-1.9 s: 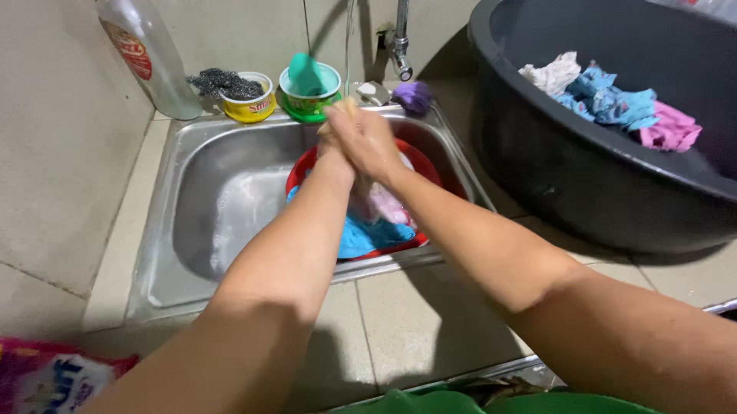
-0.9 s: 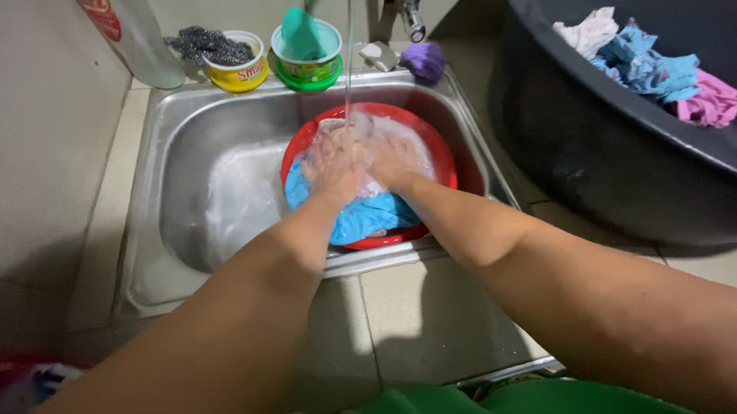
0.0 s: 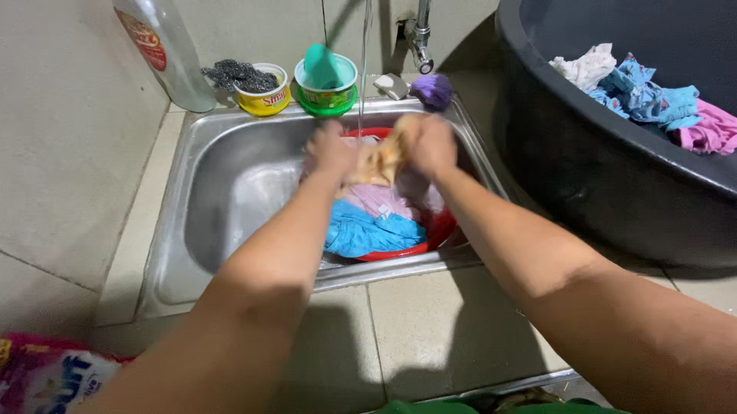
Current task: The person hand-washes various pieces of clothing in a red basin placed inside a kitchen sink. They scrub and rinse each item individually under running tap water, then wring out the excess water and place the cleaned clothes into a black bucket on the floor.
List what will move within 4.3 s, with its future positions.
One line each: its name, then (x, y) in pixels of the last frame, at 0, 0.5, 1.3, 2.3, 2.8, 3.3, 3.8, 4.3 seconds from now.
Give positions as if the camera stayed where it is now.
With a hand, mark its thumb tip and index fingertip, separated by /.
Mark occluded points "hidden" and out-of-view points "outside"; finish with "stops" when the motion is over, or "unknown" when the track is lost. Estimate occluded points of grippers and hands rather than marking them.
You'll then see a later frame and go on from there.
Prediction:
pale yellow cloth: (375, 163) (360, 168) (360, 174) (380, 107) (353, 39) (389, 102) (524, 127) outside
left hand: (358, 145)/(343, 133) (379, 182)/(361, 156) (389, 205)/(360, 157) (366, 111)/(362, 102) (338, 38)/(364, 33) (382, 60)/(402, 65) (524, 83)/(552, 107) outside
right hand: (408, 127)/(417, 129) (376, 186)/(374, 160) (376, 163)/(381, 145) (397, 108)/(374, 121) (343, 51)/(363, 29) (395, 59)/(400, 72) (539, 75)/(547, 71) outside

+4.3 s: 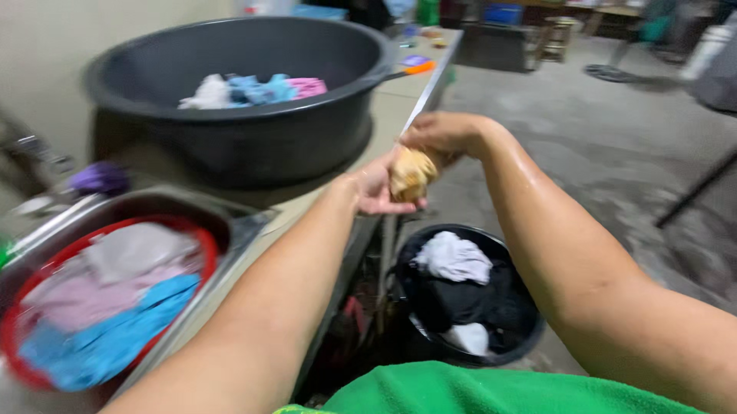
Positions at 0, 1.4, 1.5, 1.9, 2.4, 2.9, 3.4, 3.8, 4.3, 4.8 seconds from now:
blue and red garment: (109, 337) (109, 337) (109, 337) (128, 310) (42, 285) (112, 304) (77, 306) outside (83, 287) (113, 297)
light pink garment: (86, 296) (86, 296) (86, 296) (86, 296) outside (81, 268) (53, 263) stops
left hand: (401, 143)/(427, 171) (145, 287)/(102, 272) (146, 286)/(106, 274) (129, 284)/(109, 281) (3, 244)/(25, 252) (137, 311)/(115, 321) (92, 278)/(57, 278) outside (171, 313)/(138, 312) (126, 337)/(120, 324)
right hand: (406, 141)/(410, 146) (157, 286)/(142, 274) (152, 296)/(143, 276) (155, 288)/(156, 278) outside/(5, 197) (152, 283)/(126, 266) (128, 285)/(110, 269) outside (164, 282)/(161, 280) (199, 303)/(171, 293)

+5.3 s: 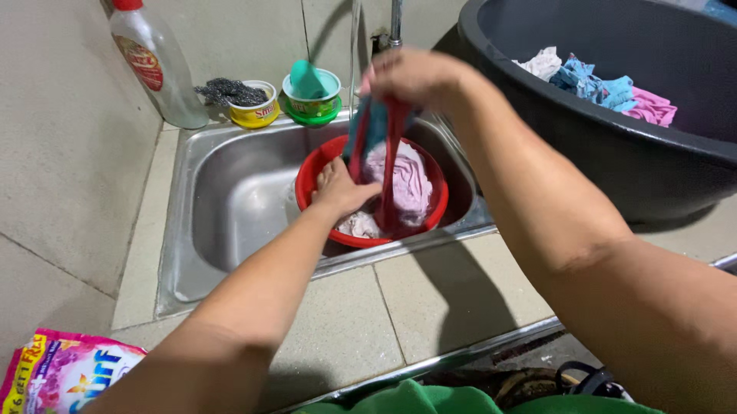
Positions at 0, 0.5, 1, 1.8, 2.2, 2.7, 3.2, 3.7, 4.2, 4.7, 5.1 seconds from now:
blue and red garment: (374, 138) (360, 160) (349, 176) (376, 97) (348, 167) (342, 174) (390, 102) (416, 99) (379, 105) (398, 124) (492, 105)
left hand: (375, 188)/(336, 156) (335, 158)/(328, 135) (361, 214)/(345, 191) (355, 130)/(348, 121) (369, 184)/(349, 159) (367, 211)/(350, 174) (358, 99)/(367, 93) (396, 138)/(398, 144) (357, 75)/(360, 83) (378, 90)/(385, 97) (452, 80)/(500, 119)
right hand: (366, 90)/(366, 93) (363, 123)/(362, 116) (361, 198)/(349, 182) outside/(380, 11) (370, 191)/(362, 184) (373, 200)/(375, 204) (435, 47)/(404, 59) (426, 49)/(425, 54) (391, 78)/(394, 93) (406, 100)/(396, 112) (493, 34)/(491, 64)

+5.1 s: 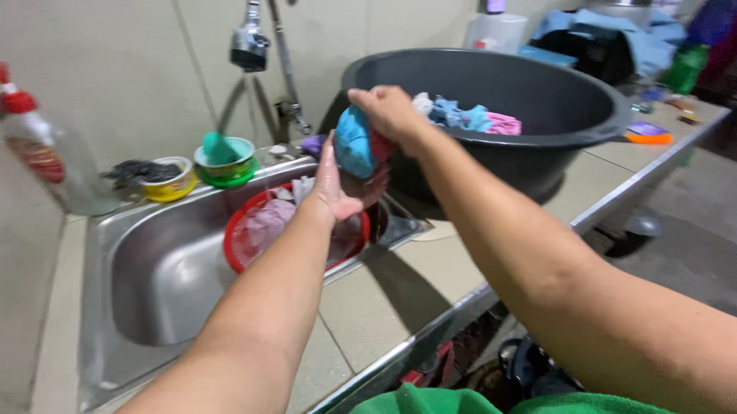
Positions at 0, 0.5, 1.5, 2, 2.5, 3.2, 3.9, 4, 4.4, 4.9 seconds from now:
blue and red garment: (359, 141) (601, 195) (567, 331) (560, 329) hidden hidden hidden hidden hidden hidden
light pink garment: (269, 221) (269, 221) (269, 221) (269, 221) (269, 221) (296, 216) (281, 206) (272, 206) (266, 193) (266, 193)
plain white garment: (299, 190) (299, 190) (299, 190) (299, 190) (299, 190) (317, 194) (338, 225) (329, 214) (322, 208) (329, 221)
left hand: (332, 130)/(378, 153) (562, 170)/(591, 202) (554, 358)/(533, 341) (495, 242)/(488, 246) (314, 262)/(300, 245) (294, 213)/(266, 213) (290, 213)/(237, 185) (310, 238)/(265, 203) (312, 263)/(289, 235) (298, 255)/(288, 247)
right hand: (352, 93)/(359, 114) (604, 146)/(596, 161) (559, 357)/(571, 322) (501, 258)/(501, 256) (316, 250)/(309, 234) (301, 178)/(304, 187) (307, 183)/(304, 186) (312, 194)/(313, 190) (332, 238)/(335, 214) (333, 218)/(339, 209)

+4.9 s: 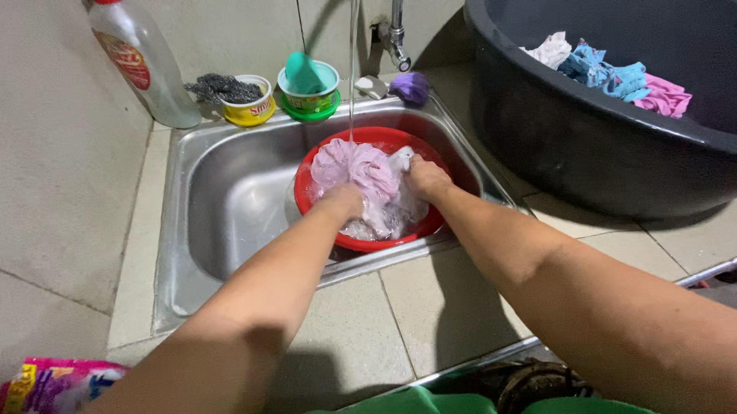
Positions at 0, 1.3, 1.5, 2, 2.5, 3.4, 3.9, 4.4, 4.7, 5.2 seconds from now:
cream floral cloth: (371, 221) (365, 177) (365, 177) (363, 179) (379, 144) (380, 184) (370, 143) (405, 160) (388, 179) (384, 186)
plain white garment: (403, 178) (422, 196) stops
left hand: (363, 210)/(354, 199) (358, 189)/(346, 161) (360, 203)/(355, 168) (353, 172)/(350, 171) (326, 116)/(336, 121) (377, 192)/(359, 171) (339, 118)/(356, 125) (377, 151)/(352, 135) (376, 213)/(370, 177) (368, 171)/(366, 176)
right hand: (409, 176)/(417, 166) (363, 195)/(364, 169) (376, 218)/(369, 176) (364, 175)/(366, 181) (405, 96)/(411, 92) (384, 210)/(384, 180) (343, 93)/(338, 100) (400, 112)/(408, 107) (387, 200)/(386, 183) (390, 199)/(389, 191)

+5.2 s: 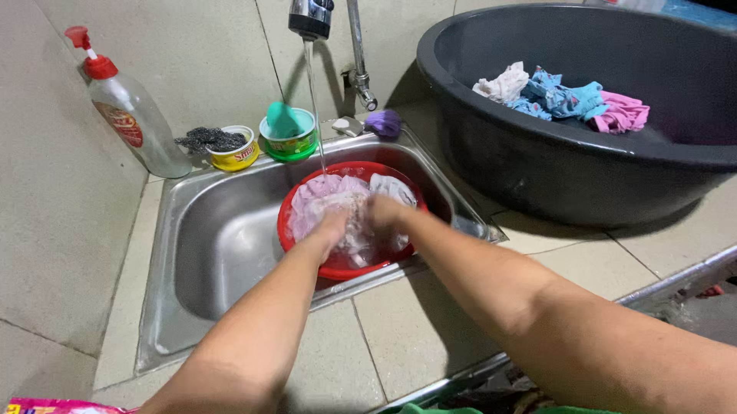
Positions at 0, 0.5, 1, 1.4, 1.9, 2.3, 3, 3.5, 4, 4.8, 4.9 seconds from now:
cream floral cloth: (349, 216) (357, 172) (324, 141) (304, 106) (299, 119) (316, 124) (491, 6) outside outside outside outside
left hand: (344, 204)/(345, 208) (335, 150)/(349, 141) (305, 130)/(325, 125) (280, 97)/(296, 101) (295, 107)/(305, 110) (310, 116)/(321, 118) (479, 19)/(467, 4) outside outside (668, 356)/(670, 334) (634, 286)/(636, 265)
right hand: (368, 228)/(367, 220) (364, 140)/(343, 157) (318, 137)/(330, 118) (297, 108)/(314, 92) (306, 106)/(312, 110) (323, 116)/(326, 122) (517, 10)/outside outside (679, 412)/(703, 391) (664, 329)/(690, 331) (623, 254)/(634, 250)

